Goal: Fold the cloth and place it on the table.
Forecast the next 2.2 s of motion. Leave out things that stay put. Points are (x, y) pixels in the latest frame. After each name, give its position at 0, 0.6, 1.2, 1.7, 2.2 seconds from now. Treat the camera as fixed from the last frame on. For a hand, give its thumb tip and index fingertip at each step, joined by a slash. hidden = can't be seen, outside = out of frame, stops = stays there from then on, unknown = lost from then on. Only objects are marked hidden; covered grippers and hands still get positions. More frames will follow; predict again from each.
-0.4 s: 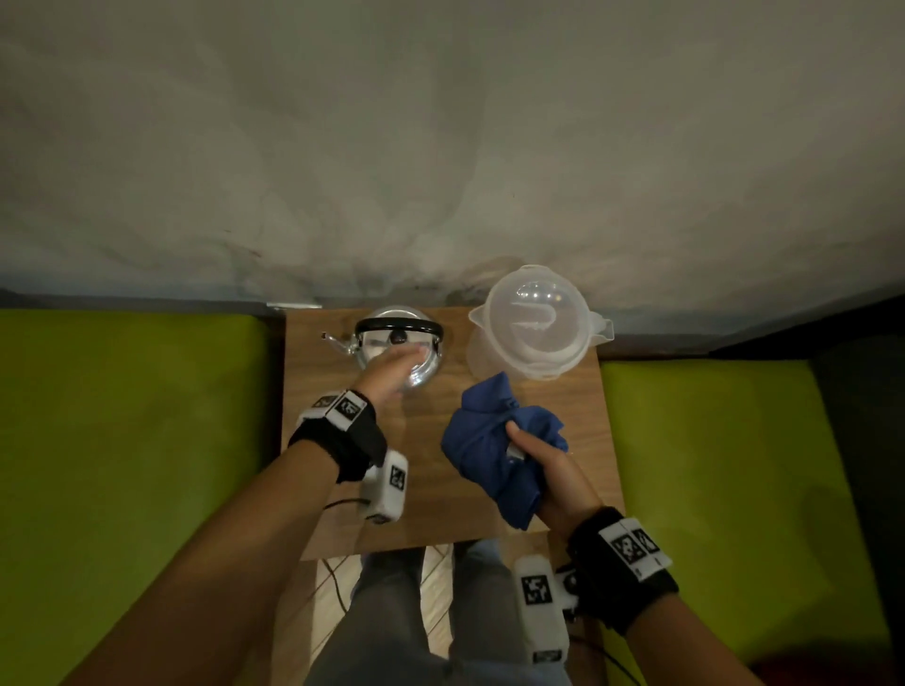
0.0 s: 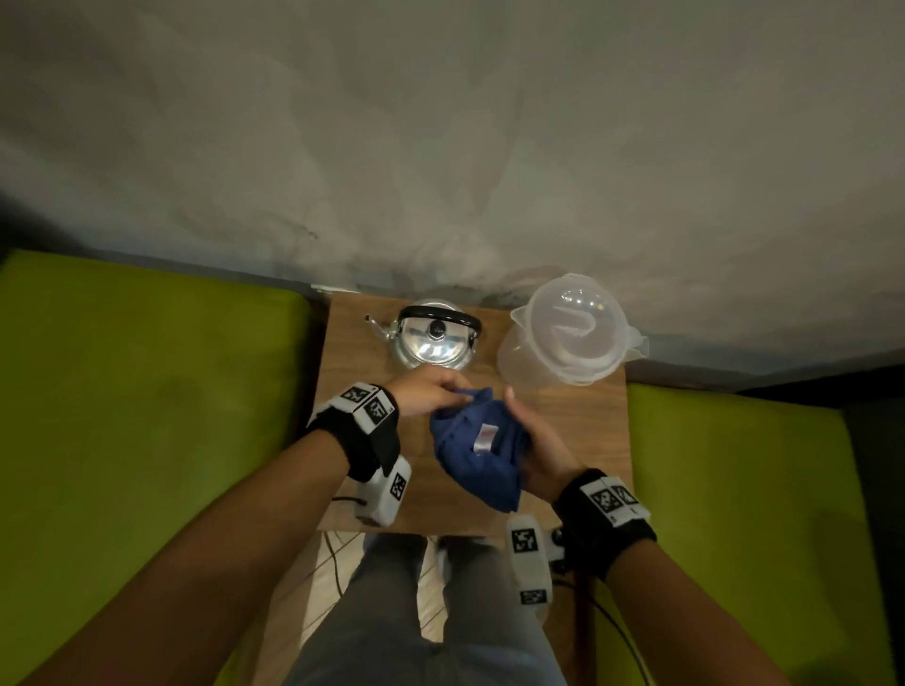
blue cloth: (479, 446) (433, 403) (397, 453) (394, 447) (372, 445)
left hand: (468, 402)/(477, 401) (428, 372)/(433, 362) (346, 573)/(345, 567) outside/(336, 685) (319, 666)/(329, 659)
right hand: (498, 383)/(458, 398) (437, 390)/(426, 386) (391, 405)/(396, 420) (434, 424)/(443, 422) (389, 446)/(399, 430)

